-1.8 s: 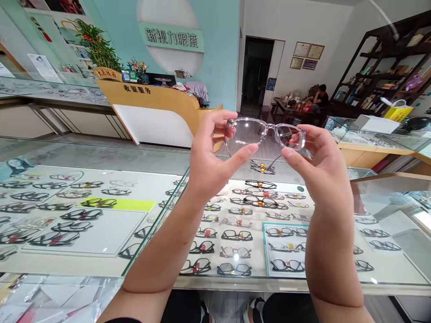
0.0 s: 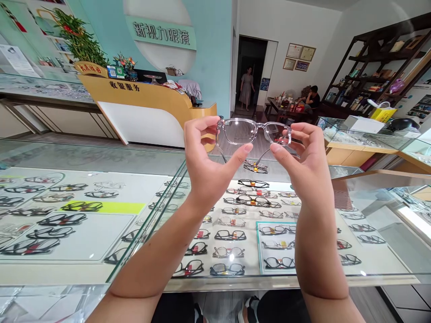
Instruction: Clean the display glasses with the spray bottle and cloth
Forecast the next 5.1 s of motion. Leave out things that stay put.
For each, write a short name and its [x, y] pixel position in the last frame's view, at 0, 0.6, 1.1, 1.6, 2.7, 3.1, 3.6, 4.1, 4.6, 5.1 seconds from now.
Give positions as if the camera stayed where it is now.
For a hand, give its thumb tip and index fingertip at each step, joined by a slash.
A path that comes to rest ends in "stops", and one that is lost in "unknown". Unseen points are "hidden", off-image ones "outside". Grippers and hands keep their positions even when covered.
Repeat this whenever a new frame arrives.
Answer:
right hand: [273, 151]/[289, 126] [270, 147]/[284, 131] [269, 149]/[294, 122] [269, 148]/[296, 119] [268, 150]/[289, 122] [267, 150]/[291, 122] [268, 151]/[288, 125] [267, 150]/[292, 124] [265, 148]/[285, 130] [266, 148]/[283, 131]

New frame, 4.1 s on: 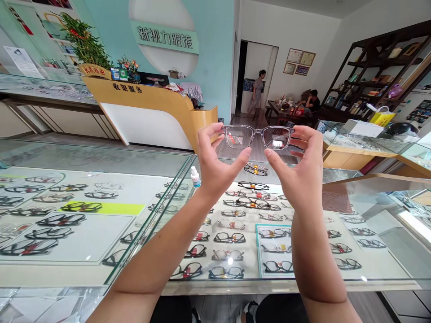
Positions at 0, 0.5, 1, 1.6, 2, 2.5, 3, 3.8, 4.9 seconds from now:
clear-framed glasses: [257, 136] [254, 136] [253, 136] [257, 139] [261, 141] [252, 145] [251, 149] [257, 149] [252, 146]
left hand: [252, 152]/[224, 126] [250, 151]/[224, 125] [249, 149]/[223, 126] [251, 155]/[222, 123] [255, 157]/[229, 127] [253, 156]/[237, 128] [255, 162]/[239, 127] [254, 156]/[237, 139] [254, 147]/[247, 155]
right hand: [267, 152]/[291, 127] [265, 151]/[285, 133] [266, 150]/[283, 134] [297, 138]/[292, 132] [299, 140]/[295, 134] [277, 149]/[274, 146] [266, 154]/[261, 160] [265, 152]/[262, 157] [259, 153]/[257, 154]

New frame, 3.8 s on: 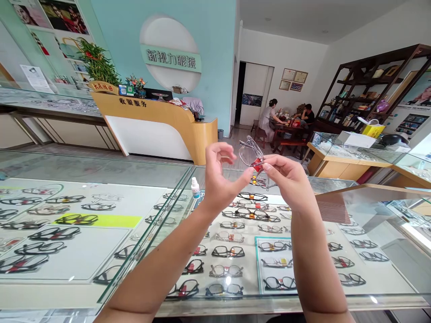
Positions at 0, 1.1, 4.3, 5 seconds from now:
black-framed glasses with orange tag: [253, 197] [253, 197] hidden [239, 187]
left hand: [252, 168]/[237, 153] [252, 160]/[246, 167] unknown
right hand: [262, 164]/[260, 169] [257, 165]/[255, 166] [282, 153]/[276, 180] [247, 186]/[254, 196]

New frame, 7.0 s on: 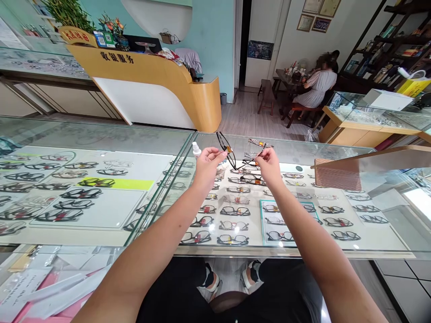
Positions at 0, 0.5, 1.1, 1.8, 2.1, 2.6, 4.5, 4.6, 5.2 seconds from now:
black-framed glasses with orange tag: [230, 153] [226, 150] [229, 148] [235, 147] [242, 151] [240, 148] [248, 151] [249, 151] [242, 157]
left hand: [229, 153]/[216, 152] [224, 150]/[210, 151] [228, 154]/[219, 154] [230, 155]/[223, 156] [237, 161]/[232, 160] [234, 159]/[226, 159] unknown
right hand: [255, 158]/[263, 156] [254, 154]/[262, 156] [237, 171]/[232, 152] [245, 165]/[250, 135] [243, 166]/[248, 136] [246, 163]/[249, 147] [241, 163]/[239, 157] [241, 163]/[239, 157] [239, 165]/[232, 164]

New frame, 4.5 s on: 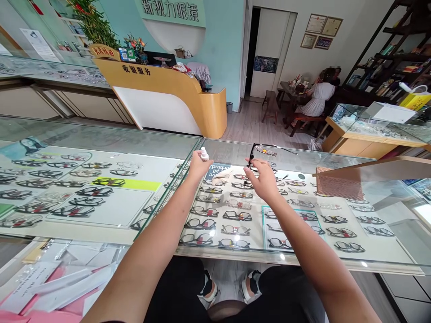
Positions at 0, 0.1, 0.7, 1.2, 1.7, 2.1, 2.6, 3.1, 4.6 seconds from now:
black-framed glasses with orange tag: [253, 157] [253, 157] [247, 161] [238, 168] [249, 160] stops
small white spray bottle: hidden [205, 157] [213, 158] [226, 166] [229, 170] [225, 164] [202, 154] stops
right hand: [245, 168]/[244, 162] [246, 167]/[244, 162] [244, 168]/[237, 168] [238, 174]/[229, 178] [249, 165]/[239, 165] stops

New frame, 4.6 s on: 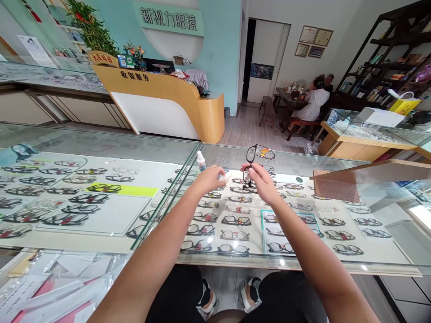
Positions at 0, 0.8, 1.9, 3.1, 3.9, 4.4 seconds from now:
black-framed glasses with orange tag: [250, 165] [244, 169] [241, 171] [238, 176] stops
cream cleaning cloth: [223, 178] [228, 162] [225, 166] [235, 163] stops
left hand: [225, 183]/[224, 178] [227, 165]/[228, 160] [224, 157]/[227, 159] [232, 165]/[231, 157] [237, 168]/[235, 172] [239, 164]/[238, 172]
right hand: [249, 168]/[241, 170] [242, 174]/[234, 176] [240, 177]/[233, 180] [235, 180]/[229, 184] [235, 181]/[229, 189] [237, 178]/[229, 187]

